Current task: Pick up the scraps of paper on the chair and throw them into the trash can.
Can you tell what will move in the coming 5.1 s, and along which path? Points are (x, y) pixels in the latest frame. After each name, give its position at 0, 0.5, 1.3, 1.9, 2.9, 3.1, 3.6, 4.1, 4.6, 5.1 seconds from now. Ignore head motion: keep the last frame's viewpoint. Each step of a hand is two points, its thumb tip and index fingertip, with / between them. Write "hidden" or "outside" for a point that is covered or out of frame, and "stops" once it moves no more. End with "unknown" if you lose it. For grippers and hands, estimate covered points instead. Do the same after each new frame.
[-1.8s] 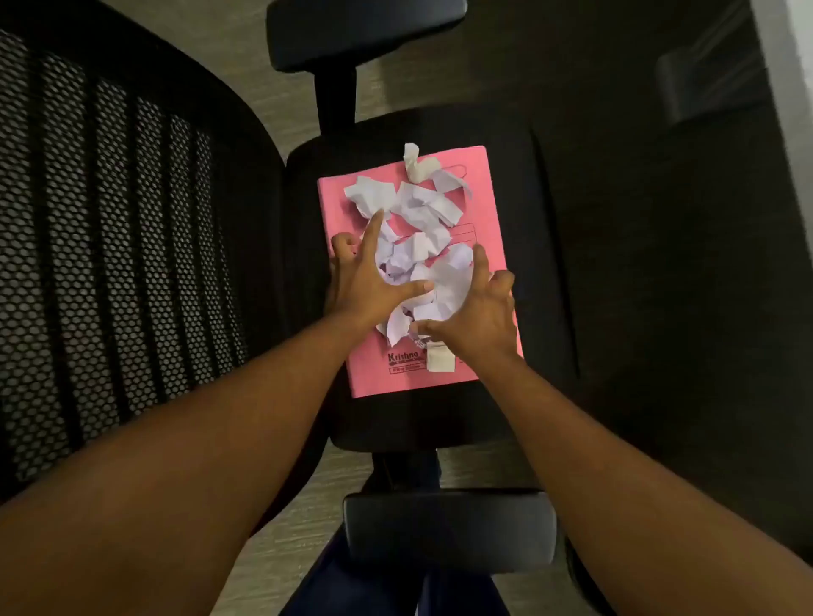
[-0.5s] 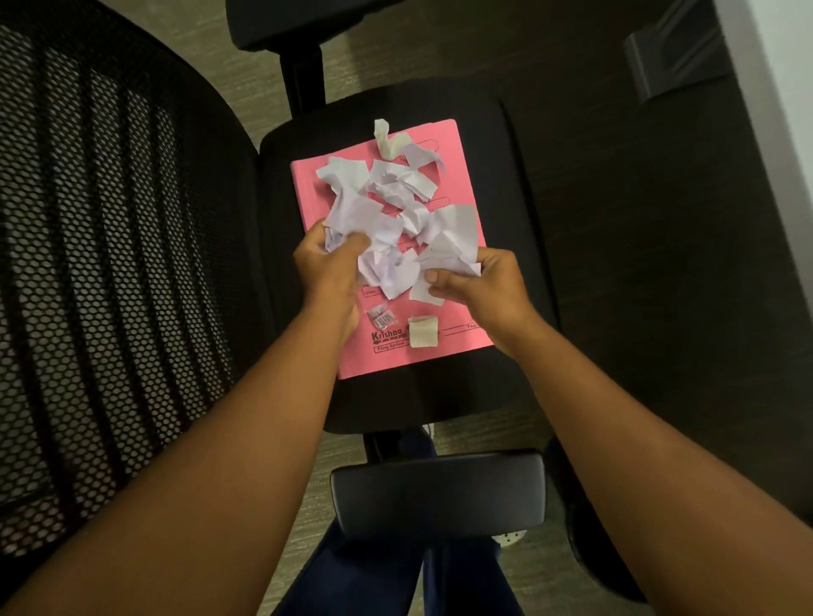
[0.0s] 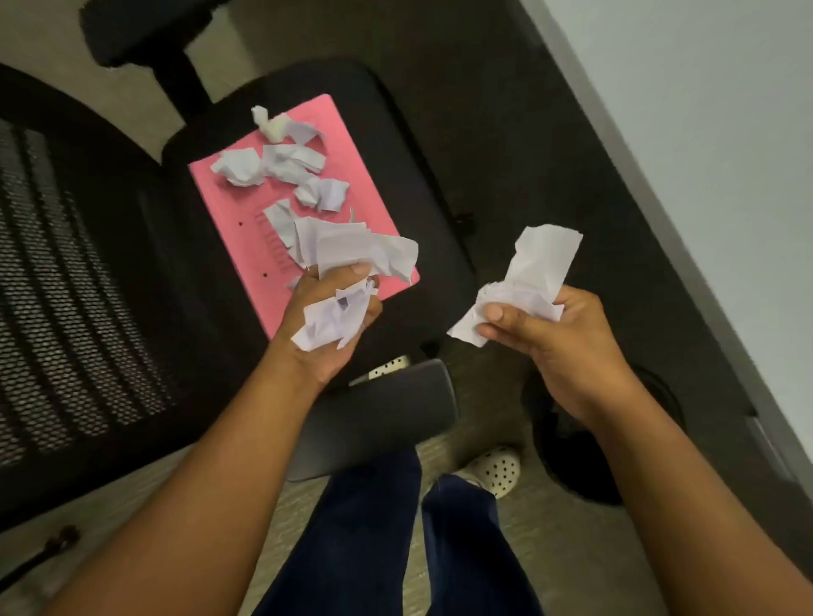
bunch of crumpled white paper scraps: (417, 302) (622, 419) (632, 456) hidden hidden hidden hidden hidden hidden hidden
bunch of white paper scraps: (523, 286) (650, 494) hidden hidden hidden hidden hidden hidden hidden hidden
crumpled white paper scraps: (238, 166) (238, 166) (238, 166) (238, 166) (238, 166) (238, 166) (238, 166) (238, 166) (249, 175) (239, 214)
bunch of small white paper scraps: (309, 206) (309, 206) (309, 206) (309, 206) (309, 206) (309, 206) (301, 215) (312, 227) (325, 244) (334, 244)
right hand: (495, 309)/(490, 292) (627, 503)/(629, 495) (633, 498)/(651, 487) (589, 404)/(596, 384) (344, 286)/(324, 280) (336, 281)/(316, 270) (273, 260)/(281, 186) (279, 283)/(268, 217) (329, 269)/(297, 248) (311, 226)/(310, 227)

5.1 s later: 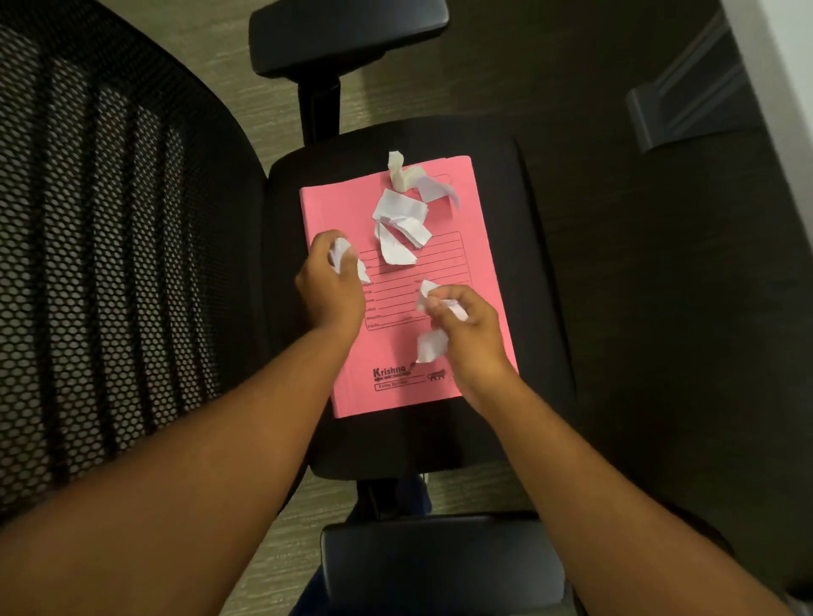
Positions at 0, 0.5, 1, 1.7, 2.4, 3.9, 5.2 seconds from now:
crumpled white paper scraps: (346, 259) (590, 431) (717, 605) hidden hidden hidden hidden
bunch of small white paper scraps: (438, 320) (669, 494) outside hidden hidden hidden hidden
folded white paper scraps: (400, 226) (400, 226) (400, 226) (400, 226) (400, 226) (389, 281) (698, 513)
white and cream paper scraps: (419, 180) (419, 180) (419, 180) (419, 180) (419, 180) (426, 221) (705, 548)
left hand: (346, 253)/(347, 240) (604, 422)/(617, 413) (745, 611)/(744, 599) (714, 601)/(689, 598) (582, 319)/(612, 328) (382, 286)/(383, 282) (696, 517)/(707, 511)
right hand: (428, 301)/(427, 301) (709, 489)/(720, 491) outside outside (674, 450)/(669, 436) (424, 244)/(418, 240) (714, 563)/(695, 543)

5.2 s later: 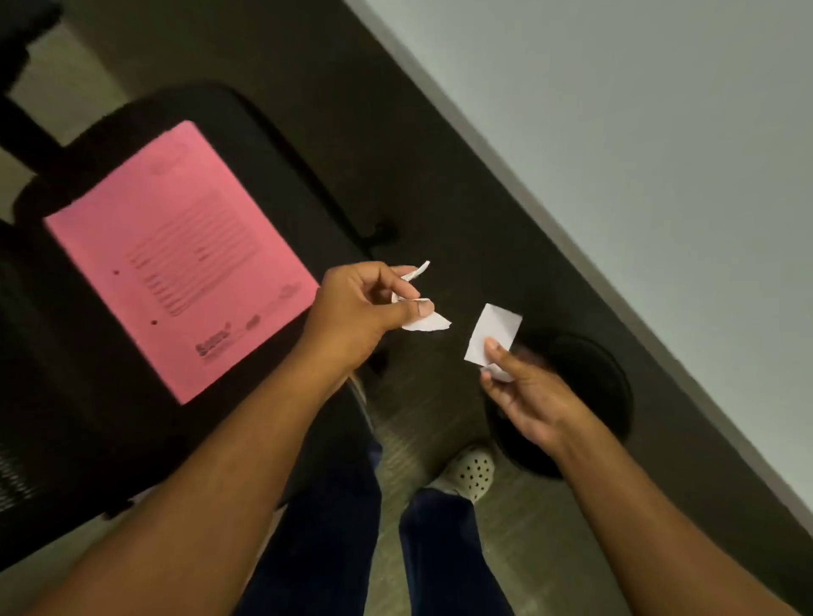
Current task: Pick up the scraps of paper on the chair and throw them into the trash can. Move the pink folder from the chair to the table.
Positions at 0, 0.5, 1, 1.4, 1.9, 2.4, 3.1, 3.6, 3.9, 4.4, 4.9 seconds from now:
folded white paper scraps: (419, 307) (582, 430) hidden hidden hidden hidden hidden hidden hidden hidden hidden
white and cream paper scraps: (493, 339) (635, 453) hidden hidden hidden hidden hidden hidden hidden hidden hidden
pink folder: (184, 257) (184, 257) (184, 257) (184, 257) (206, 256) (213, 262) outside hidden hidden hidden outside
left hand: (427, 312)/(416, 301) (562, 428)/(563, 415) (555, 397)/(547, 383) (432, 304)/(442, 294) (140, 301)/(114, 284) (98, 324)/(126, 335) unknown
right hand: (485, 344)/(481, 339) (596, 452)/(589, 442) (605, 459)/(610, 440) (502, 346)/(502, 330) (288, 276)/(284, 254) (273, 280)/(278, 254) unknown

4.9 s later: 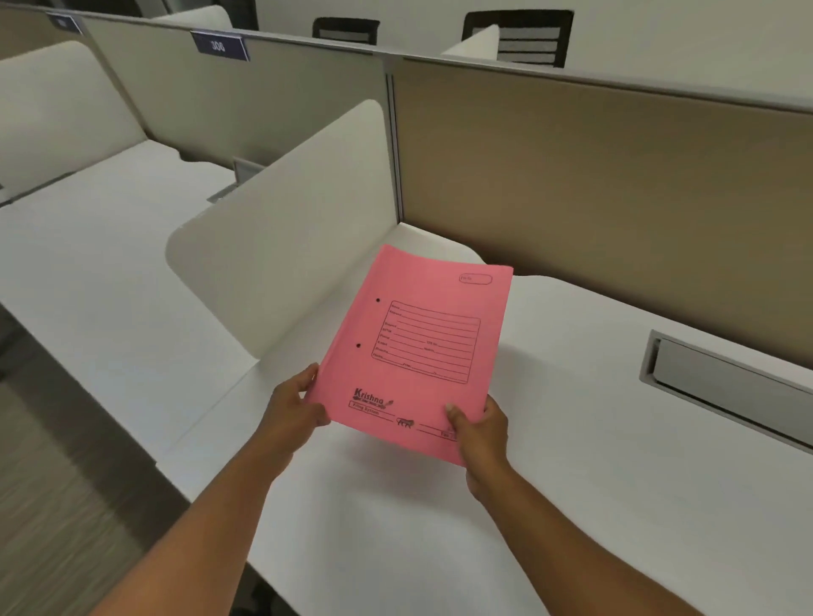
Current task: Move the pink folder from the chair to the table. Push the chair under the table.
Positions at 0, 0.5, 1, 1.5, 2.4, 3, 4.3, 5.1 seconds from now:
pink folder: (417, 349) (415, 330) (418, 298) (412, 289) stops
left hand: (323, 417)/(334, 368) (327, 356)/(331, 336) (347, 321)/(341, 309) (396, 329)/(372, 311) (402, 338)/(376, 310) (250, 611)/(233, 549) unknown
right hand: (448, 404)/(462, 387) (434, 362)/(446, 355) (427, 330)/(441, 328) (416, 339)/(434, 313) (413, 343)/(433, 306) outside/(302, 545) unknown

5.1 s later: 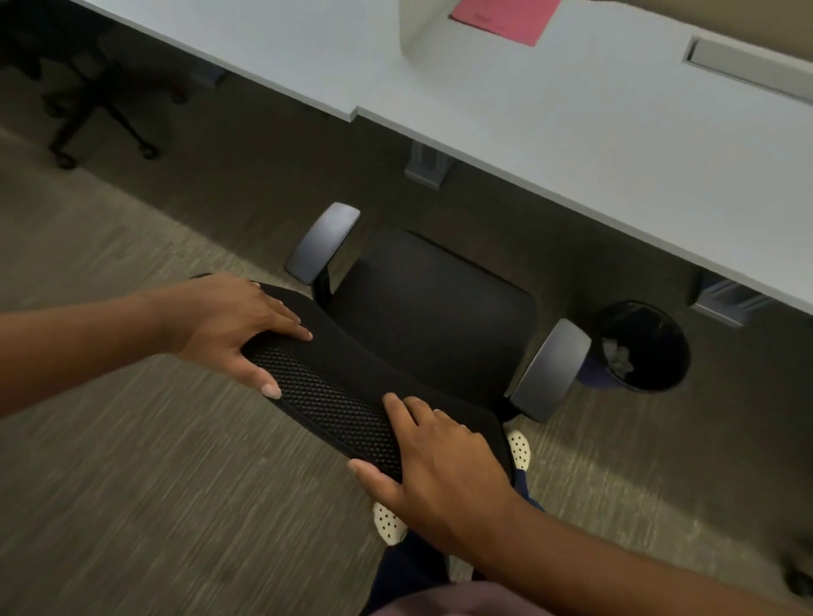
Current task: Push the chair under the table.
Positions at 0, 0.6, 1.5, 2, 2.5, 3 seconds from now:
black mesh-back office chair: (394, 356) (439, 317) (522, 252) (544, 215) (526, 199) (530, 189)
left hand: (278, 391)/(316, 334) (371, 315)/(383, 280) (494, 213)/(477, 197) (529, 169)/(511, 146) (543, 147)/(516, 140) (552, 134)/(513, 144)
right hand: (352, 458)/(385, 390) (436, 375)/(453, 324) (568, 258)/(562, 226) (597, 207)/(610, 200) (603, 195)/(637, 190) (611, 180)/(644, 182)

